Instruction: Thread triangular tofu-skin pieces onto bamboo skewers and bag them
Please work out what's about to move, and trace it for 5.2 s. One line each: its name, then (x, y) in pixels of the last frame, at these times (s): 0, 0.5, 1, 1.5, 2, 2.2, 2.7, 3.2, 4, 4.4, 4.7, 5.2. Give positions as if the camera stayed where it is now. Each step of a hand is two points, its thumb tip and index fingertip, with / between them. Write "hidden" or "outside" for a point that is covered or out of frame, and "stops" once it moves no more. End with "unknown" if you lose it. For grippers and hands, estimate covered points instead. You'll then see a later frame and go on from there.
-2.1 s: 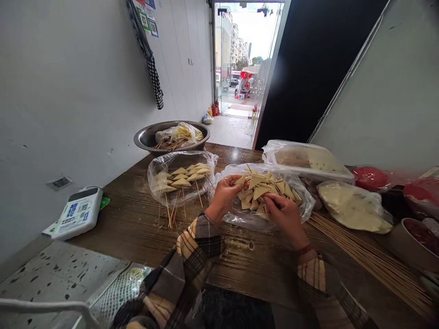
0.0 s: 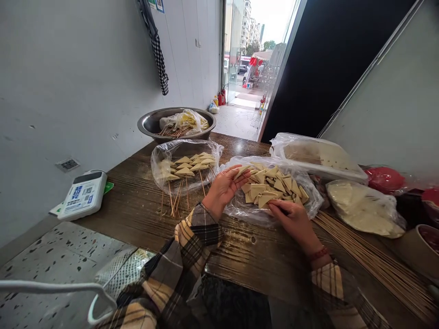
bamboo skewer with tofu-skin triangles: (263, 196) (263, 197) (262, 196) (263, 196) (262, 195) (260, 196) (260, 196) (260, 196) (260, 195) (259, 194) (258, 192) (254, 191)
triangular tofu-skin piece: (241, 171) (242, 171) (245, 170) (248, 172) (248, 173) (250, 173) (252, 174) (254, 173) (254, 174) (255, 177) (250, 177) (248, 176)
left hand: (241, 171)/(242, 167) (241, 171)/(243, 167) (244, 170)/(244, 166) (248, 171)/(247, 169) (244, 167)/(249, 168) (246, 169)/(253, 169) (250, 171)/(255, 174) (252, 171)/(255, 173) (253, 171)/(257, 174) (256, 174)/(262, 176) (246, 167)/(257, 170) (253, 173)/(256, 171)

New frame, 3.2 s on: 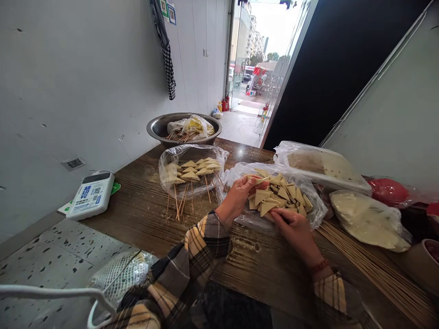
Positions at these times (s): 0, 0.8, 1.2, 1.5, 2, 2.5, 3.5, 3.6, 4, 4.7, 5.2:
bamboo skewer with tofu-skin triangles: (265, 203) (265, 202) (265, 201) (264, 199) (259, 198) (261, 199) (219, 178) (208, 178) (178, 177) (184, 176) (184, 176)
triangular tofu-skin piece: (260, 180) (260, 181) (262, 184) (256, 183) (254, 183) (257, 183) (207, 166) (197, 167) hidden hidden hidden
right hand: (273, 213)/(268, 215) (272, 212)/(267, 214) (272, 211)/(267, 213) (271, 210)/(265, 211) (268, 212)/(262, 209) (269, 212)/(262, 210) (233, 185)/(230, 187) (222, 184)/(219, 188) (189, 178)/(190, 188) (283, 196)/(280, 196) (325, 242)/(319, 239)

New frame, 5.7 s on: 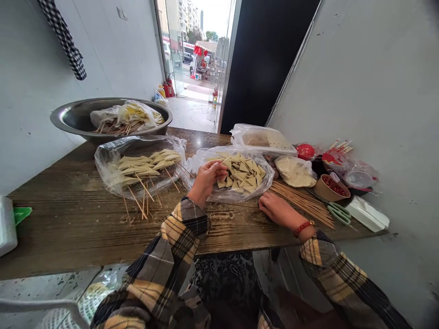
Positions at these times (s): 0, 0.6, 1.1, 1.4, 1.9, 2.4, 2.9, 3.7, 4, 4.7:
bamboo skewer: hidden (258, 166) (238, 160) (238, 161) (240, 160) (232, 162) (229, 166) (223, 170) stops
left hand: (221, 163)/(222, 163) (215, 164)/(216, 162) (220, 177)/(219, 173) (216, 177)/(217, 175) (214, 178)/(218, 174) (220, 164)/(217, 162) (220, 165)/(218, 162) (215, 161)/(215, 159) (217, 162)/(214, 157) (212, 162)/(212, 157)
right hand: (261, 207)/(262, 209) (264, 182)/(260, 183) (241, 169)/(239, 170) (242, 170)/(239, 172) (243, 170)/(241, 173) (239, 175)/(233, 171) (237, 177)/(230, 177) (233, 180)/(226, 176) stops

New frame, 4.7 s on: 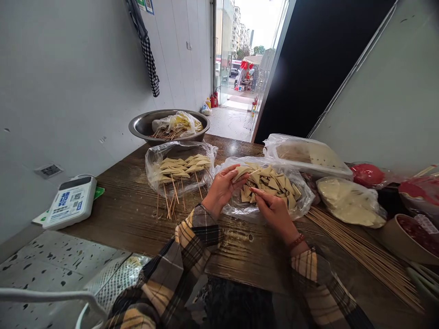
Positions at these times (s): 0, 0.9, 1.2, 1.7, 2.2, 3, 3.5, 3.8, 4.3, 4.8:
bamboo skewer: (248, 185) (248, 185) (249, 185) (250, 185) (252, 184) (253, 188) (251, 188) (253, 175) (269, 172) (269, 172)
triangular tofu-skin piece: (241, 172) (243, 172) (246, 172) (248, 174) (251, 175) (255, 180) (248, 176) (255, 181) (270, 174) (270, 174)
left hand: (239, 171)/(240, 166) (243, 172)/(243, 167) (245, 173)/(245, 168) (246, 175)/(247, 171) (250, 175)/(250, 171) (255, 177)/(258, 180) (248, 173)/(253, 174) (257, 178)/(261, 178) (255, 195)/(260, 195) (259, 192)/(262, 193)
right hand: (256, 198)/(249, 189) (257, 198)/(249, 189) (257, 197)/(250, 188) (257, 196)/(250, 188) (258, 195)/(252, 187) (257, 196)/(251, 195) (256, 196)/(250, 194) (261, 192)/(255, 189) (272, 185)/(266, 183) (272, 186)/(266, 183)

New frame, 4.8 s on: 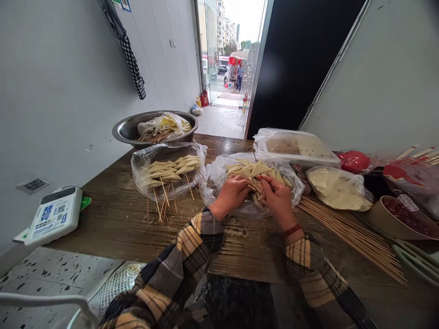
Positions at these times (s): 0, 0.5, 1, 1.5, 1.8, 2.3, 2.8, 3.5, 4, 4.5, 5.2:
bamboo skewer: (258, 167) (254, 168) (239, 178) (239, 178) (243, 174) (241, 186) stops
triangular tofu-skin piece: (259, 169) (255, 171) (242, 181) (242, 181) (247, 178) (243, 187) stops
triangular tofu-skin piece: hidden (236, 170) (232, 172) (233, 173) (229, 168) (223, 169) (224, 169) (226, 167) (229, 168) (231, 169) (234, 171)
left hand: (251, 188)/(253, 189) (234, 172)/(232, 170) (234, 172)/(233, 168) (235, 172)/(238, 168) (230, 170)/(228, 166) (222, 168)/(222, 162) (222, 168)/(223, 162) (225, 168)/(224, 162) (229, 168)/(227, 162) (228, 165)/(232, 164) (230, 167)/(235, 167)
right hand: (262, 180)/(256, 179) (259, 182)/(254, 180) (247, 191)/(242, 189) (248, 192)/(243, 189) (252, 191)/(246, 186) (250, 196)/(244, 192) stops

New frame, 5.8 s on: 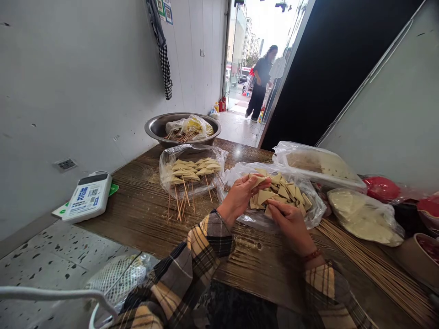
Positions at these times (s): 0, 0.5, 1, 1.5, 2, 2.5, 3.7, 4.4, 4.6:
bamboo skewer: (263, 197) (263, 194) (262, 192) (278, 185) (283, 184) (282, 183) (264, 198) stops
triangular tofu-skin piece: (265, 196) (267, 197) (268, 197) (281, 189) (287, 187) (285, 187) (267, 200) stops
triangular tofu-skin piece: (259, 180) (264, 192) (264, 192) (277, 180) (282, 177) (281, 177) (260, 191) stops
triangular tofu-skin piece: hidden hidden hidden hidden hidden (261, 194) (244, 173) stops
left hand: (259, 177)/(265, 179) (263, 179)/(268, 180) (268, 182)/(272, 183) (256, 175)/(258, 176) (261, 197)/(252, 195) (260, 197)/(259, 198) (242, 171)/(243, 169) stops
right hand: (270, 207)/(263, 203) (269, 204)/(263, 206) (269, 203)/(263, 205) (282, 197)/(276, 197) (287, 194)/(280, 195) (286, 194)/(279, 195) (271, 207)/(266, 209) stops

